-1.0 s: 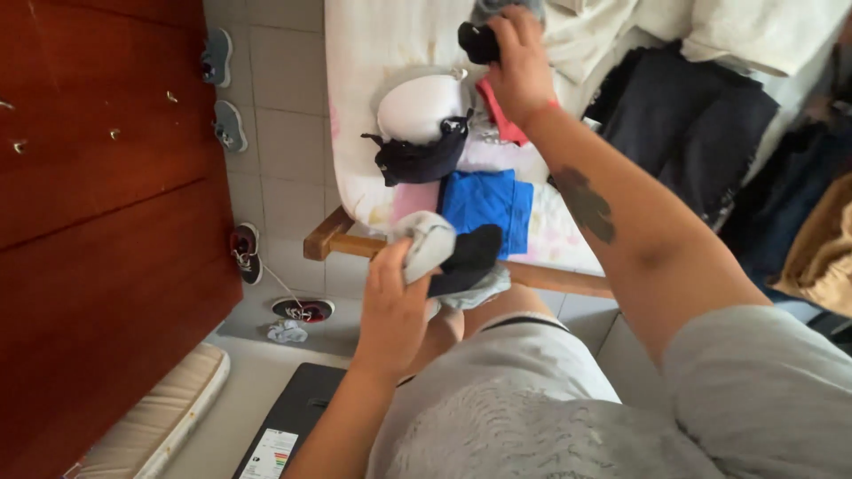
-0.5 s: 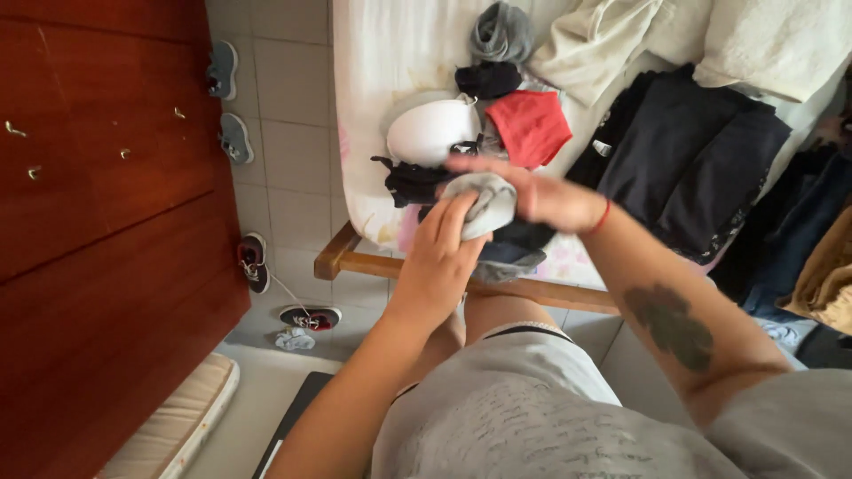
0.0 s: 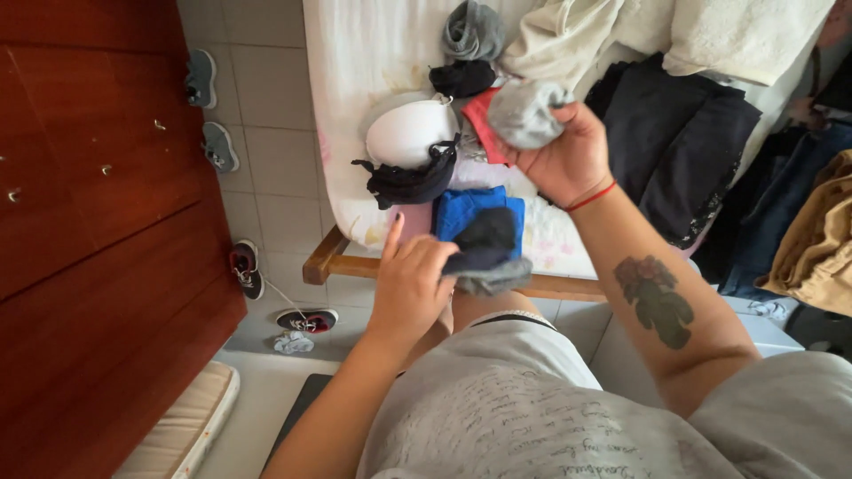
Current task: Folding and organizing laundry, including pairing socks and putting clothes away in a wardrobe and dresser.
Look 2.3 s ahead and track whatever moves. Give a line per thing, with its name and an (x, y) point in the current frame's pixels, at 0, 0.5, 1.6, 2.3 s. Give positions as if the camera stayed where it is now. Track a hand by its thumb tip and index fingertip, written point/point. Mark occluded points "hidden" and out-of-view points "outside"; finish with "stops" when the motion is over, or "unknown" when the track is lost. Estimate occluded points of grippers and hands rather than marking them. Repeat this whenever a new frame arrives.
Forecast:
light gray rolled socks: (526, 113) (491, 78) hidden hidden
bunch of loose gray and dark socks: (486, 253) (398, 231) (150, 275) hidden
left hand: (457, 262)/(455, 251) (423, 255)/(394, 211) outside unknown
right hand: (560, 108)/(522, 80) (464, 169)/(445, 170) (66, 233)/(86, 222) unknown

